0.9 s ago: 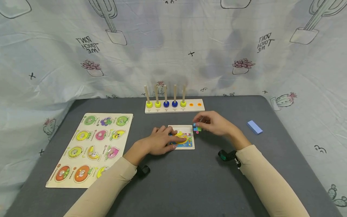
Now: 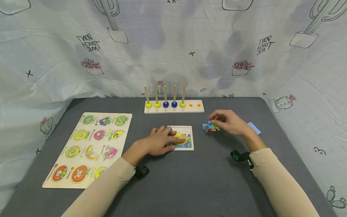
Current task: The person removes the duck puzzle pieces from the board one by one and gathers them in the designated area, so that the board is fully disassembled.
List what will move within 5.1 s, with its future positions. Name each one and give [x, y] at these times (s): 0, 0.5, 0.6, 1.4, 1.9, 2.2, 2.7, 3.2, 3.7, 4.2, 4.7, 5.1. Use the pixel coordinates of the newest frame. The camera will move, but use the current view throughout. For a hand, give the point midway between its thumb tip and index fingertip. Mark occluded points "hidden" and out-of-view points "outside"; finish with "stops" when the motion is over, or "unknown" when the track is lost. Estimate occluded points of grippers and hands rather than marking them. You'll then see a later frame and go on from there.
blue, green and pink corner jigsaw piece: [215, 127] [219, 126] [221, 125] [227, 127] stops
left hand: [178, 145] [178, 145] [179, 145] [179, 145] [178, 145] [178, 145] [179, 145] [181, 151] [173, 148] [170, 150] stops
right hand: [209, 122] [217, 122] [218, 121] [225, 123] [225, 124] [225, 124] [225, 124] [220, 122] [207, 122] [193, 125] [181, 129] [176, 130]

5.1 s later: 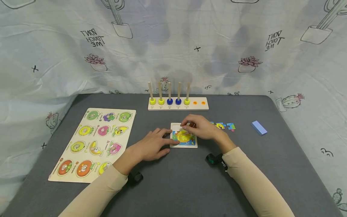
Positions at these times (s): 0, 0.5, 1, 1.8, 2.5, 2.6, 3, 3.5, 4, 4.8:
right hand: [181, 128] [176, 130] [175, 132] [173, 134] [173, 132] [173, 132] [174, 131] stops

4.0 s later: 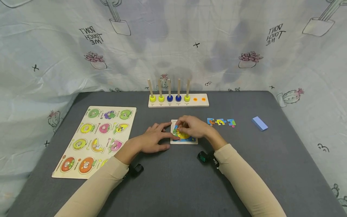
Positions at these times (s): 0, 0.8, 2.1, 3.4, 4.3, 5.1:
blue, green and yellow edge jigsaw piece: [177, 130] [178, 128] [196, 125] [212, 131] stops
right hand: [175, 129] [176, 128] [193, 122] [209, 129] [210, 130] [211, 132]

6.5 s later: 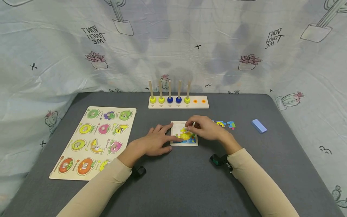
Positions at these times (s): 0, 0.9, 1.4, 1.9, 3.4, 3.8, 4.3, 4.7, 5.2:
yellow jigsaw piece: [184, 133] [185, 132] [185, 132] [185, 133] [188, 129] [192, 129] [200, 127] [209, 128] [220, 130]
right hand: [185, 129] [181, 129] [181, 128] [180, 129] [183, 127] [188, 128] [195, 125] [205, 125] [216, 126]

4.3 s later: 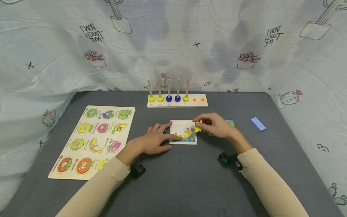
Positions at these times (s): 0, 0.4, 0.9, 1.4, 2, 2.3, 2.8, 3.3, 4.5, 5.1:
yellow jigsaw piece: [198, 127] [208, 127] [219, 129] [224, 131] [224, 132] [224, 131] [223, 132] stops
right hand: [193, 125] [203, 125] [214, 125] [219, 128] [220, 129] [221, 129] [221, 130] [210, 126] [186, 128] [185, 127]

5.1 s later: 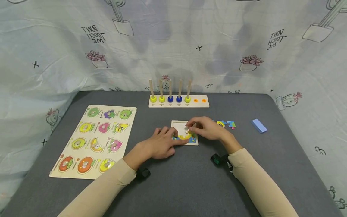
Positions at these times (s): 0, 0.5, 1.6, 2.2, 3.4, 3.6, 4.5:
yellow and pink edge jigsaw piece: [192, 133] [192, 132] [192, 130] [193, 129] [210, 131] [216, 132] [232, 131]
right hand: [186, 128] [187, 129] [189, 129] [191, 127] [208, 129] [213, 130] [230, 129]

